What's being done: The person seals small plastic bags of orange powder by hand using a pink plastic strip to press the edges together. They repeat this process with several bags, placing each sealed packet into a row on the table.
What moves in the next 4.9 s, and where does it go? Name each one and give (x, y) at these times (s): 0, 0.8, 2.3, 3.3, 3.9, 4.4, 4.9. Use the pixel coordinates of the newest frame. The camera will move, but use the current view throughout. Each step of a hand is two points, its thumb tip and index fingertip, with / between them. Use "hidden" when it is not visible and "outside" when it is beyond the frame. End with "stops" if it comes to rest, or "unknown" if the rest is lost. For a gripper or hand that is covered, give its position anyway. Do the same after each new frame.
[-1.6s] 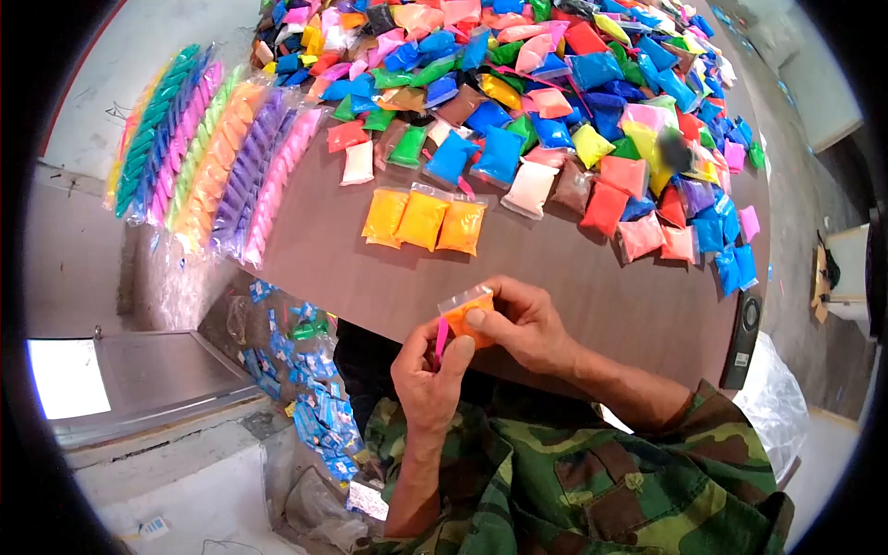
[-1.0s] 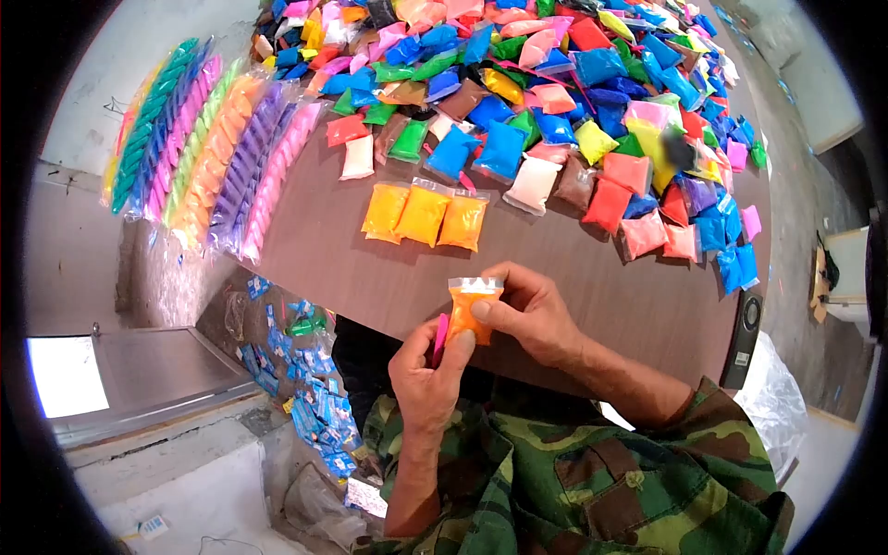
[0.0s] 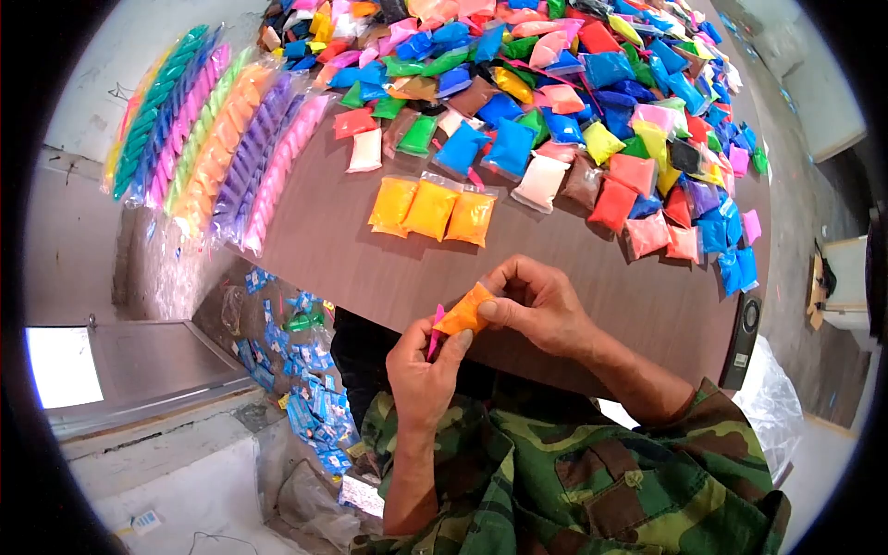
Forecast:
pink plastic strip tool: (436, 330) (431, 333) (444, 307) (431, 314) (416, 306) (429, 330) (428, 308)
left hand: (465, 332)/(451, 322) (461, 335)/(445, 326) (437, 315)/(432, 315) (425, 319)/(418, 322) (412, 315)/(404, 319) (426, 340)/(419, 343) (423, 319)/(418, 324)
right hand: (483, 306)/(486, 294) (487, 308)/(479, 294) (481, 355)/(467, 344) (481, 353)/(471, 344) (478, 361)/(462, 351) (470, 337)/(465, 319) (469, 343)/(471, 322)

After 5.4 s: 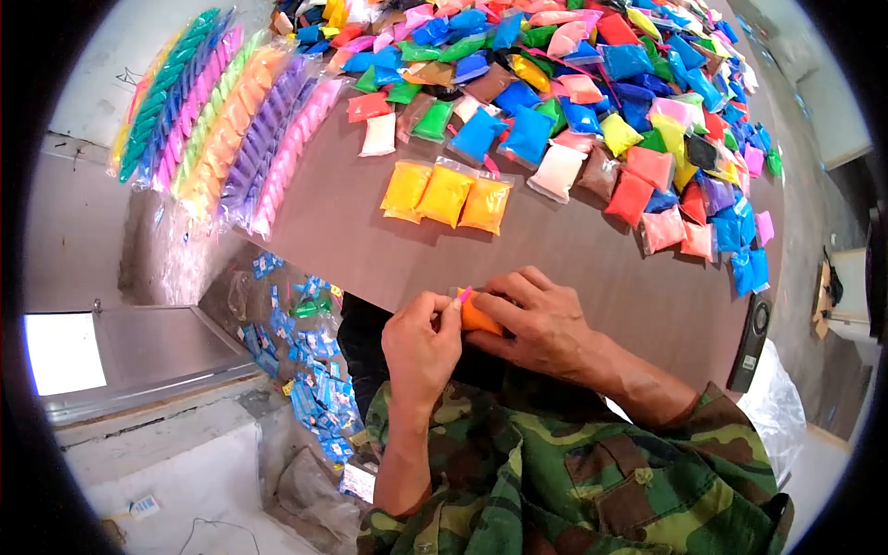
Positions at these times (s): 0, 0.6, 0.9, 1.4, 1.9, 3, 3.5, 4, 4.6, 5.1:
small orange plastic bag: (477, 314) (474, 310) (475, 309) (477, 307) (476, 305) (471, 301) (476, 305) (475, 303) (482, 303) (482, 295)
pink plastic strip tool: (462, 298) (455, 300) (458, 321) (456, 311) (460, 296) (434, 270) (461, 281) (452, 295) (432, 299) (474, 297)
left hand: (453, 303)/(446, 308) (450, 305)/(441, 312) (456, 330)/(448, 336) (448, 317)/(441, 325) (452, 301)/(445, 305) (426, 278)/(417, 282) (454, 291)/(444, 297) (444, 305)/(437, 311) (428, 311)/(423, 318) (473, 312)/(462, 315)
right hand: (481, 332)/(486, 307) (480, 333)/(488, 309) (480, 332)/(492, 307) (482, 334)/(491, 304) (483, 333)/(491, 302) (485, 325)/(488, 304) (487, 325)/(490, 310) (485, 324)/(489, 308) (490, 315)/(491, 297) (502, 295)/(509, 280)

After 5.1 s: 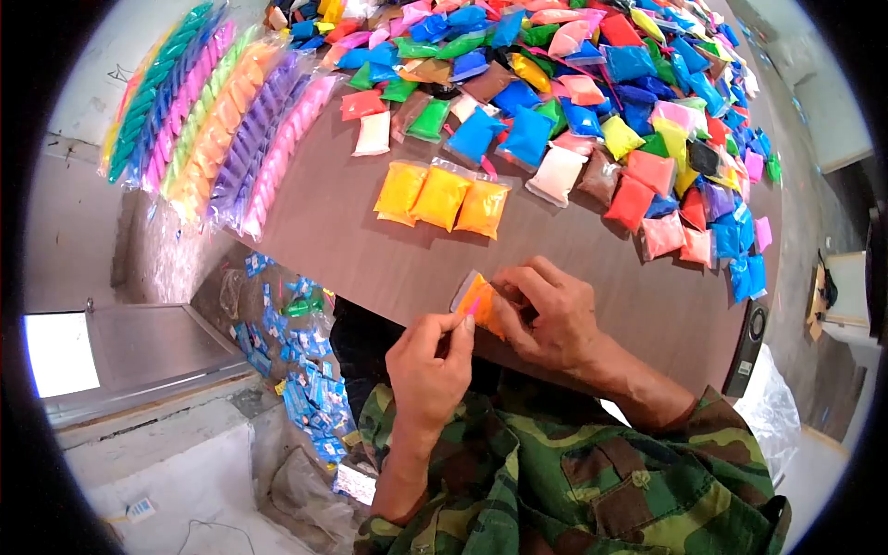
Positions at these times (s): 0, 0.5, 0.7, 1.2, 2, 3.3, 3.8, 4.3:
pink plastic strip tool: (472, 308) (481, 293) (447, 274) (442, 318) (345, 248) (341, 260) stops
left hand: (469, 319)/(458, 323) (469, 298)/(461, 302) (440, 282)/(430, 286) (438, 327)/(431, 336) (346, 257)/(337, 243) (470, 332)/(461, 325) (469, 333)/(460, 331) (476, 333)/(467, 334)
right hand: (499, 302)/(506, 287) (492, 310)/(504, 289) (496, 310)/(500, 292) (498, 305)/(499, 296) (488, 313)/(500, 298) (494, 319)/(483, 305) (496, 326)/(489, 309) (495, 324)/(482, 304)

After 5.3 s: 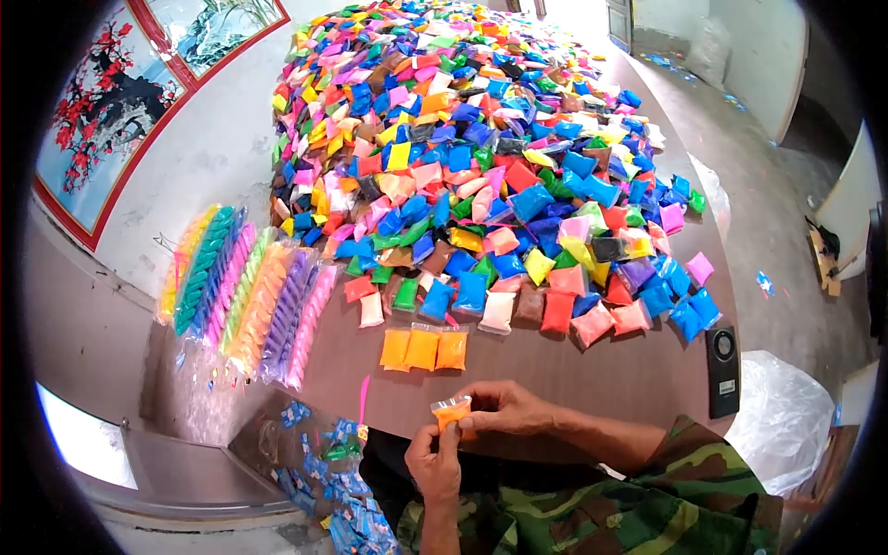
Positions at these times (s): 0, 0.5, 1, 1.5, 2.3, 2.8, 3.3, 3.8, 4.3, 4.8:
left hand: (452, 425)/(450, 431) (447, 425)/(445, 423) (455, 432)/(450, 430) (451, 420)/(441, 411) (446, 426)/(440, 422) (451, 432)/(447, 430) stops

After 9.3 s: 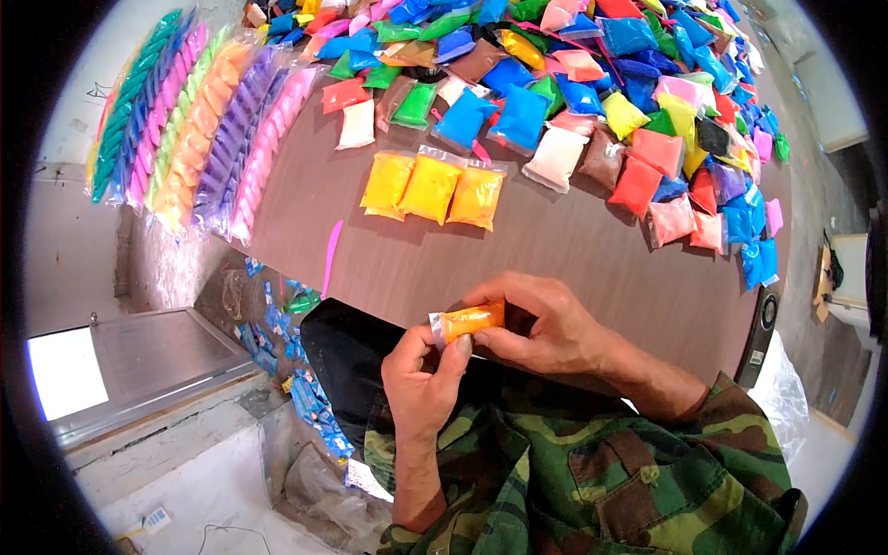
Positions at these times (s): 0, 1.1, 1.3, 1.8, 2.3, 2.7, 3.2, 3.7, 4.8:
small orange plastic bag: (468, 322) (477, 317) (493, 309) (522, 238) (520, 218) (507, 227) (513, 238) (505, 255) (503, 265)
left hand: (462, 339)/(455, 331) (456, 315)/(448, 309) (468, 301)/(458, 297) (518, 245)/(502, 244) (524, 229)/(495, 210) (499, 247)/(494, 237) (514, 267)/(497, 266) (493, 276)/(479, 282) (493, 297)/(479, 290)
right hand: (481, 330)/(473, 300) (489, 328)/(479, 304) (495, 319)/(485, 294) (538, 246)/(528, 222) (551, 229)/(519, 207) (536, 240)/(510, 219) (540, 250)/(513, 233) (531, 268)/(508, 252) (521, 272)/(503, 252)

